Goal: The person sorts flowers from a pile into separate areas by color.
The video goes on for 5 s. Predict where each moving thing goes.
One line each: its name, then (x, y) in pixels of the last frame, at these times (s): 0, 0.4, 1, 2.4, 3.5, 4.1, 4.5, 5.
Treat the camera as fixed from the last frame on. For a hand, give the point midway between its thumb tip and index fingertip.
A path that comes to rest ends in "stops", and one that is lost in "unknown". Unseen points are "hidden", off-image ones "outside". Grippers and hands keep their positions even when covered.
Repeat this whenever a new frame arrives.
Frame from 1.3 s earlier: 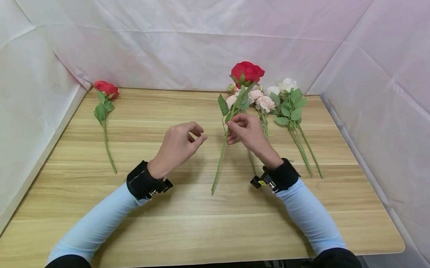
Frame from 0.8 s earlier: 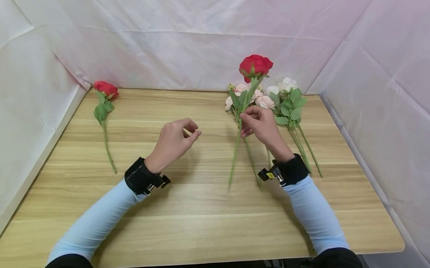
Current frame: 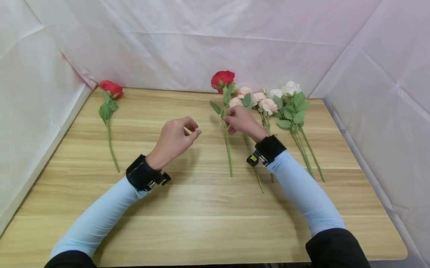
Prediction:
red rose: (224, 112) (222, 121) stops
red rose: (107, 119) (107, 119) (107, 119) (107, 119) (108, 118) (97, 102) (92, 88) (117, 87)
left hand: (198, 131) (197, 129) (196, 128) (129, 106) (104, 126) (92, 115) (87, 101) (116, 98)
right hand: (224, 121) (222, 125) (226, 117) (233, 126) stops

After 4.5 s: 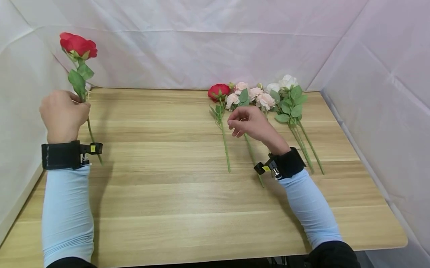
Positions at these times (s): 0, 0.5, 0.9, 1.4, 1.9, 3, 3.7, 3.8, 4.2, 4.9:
red rose: (83, 89) (109, 86) (147, 96) (185, 117) (196, 121) (200, 121) (205, 117) (207, 113) (208, 112) (204, 117)
left hand: (80, 103) (110, 98) (148, 107) (185, 127) (197, 134) (203, 133) (203, 130) (202, 130) stops
right hand: (229, 122) (227, 124) (223, 128) (213, 135) (200, 147) (201, 142) (204, 135) (206, 133) (210, 127) (210, 129)

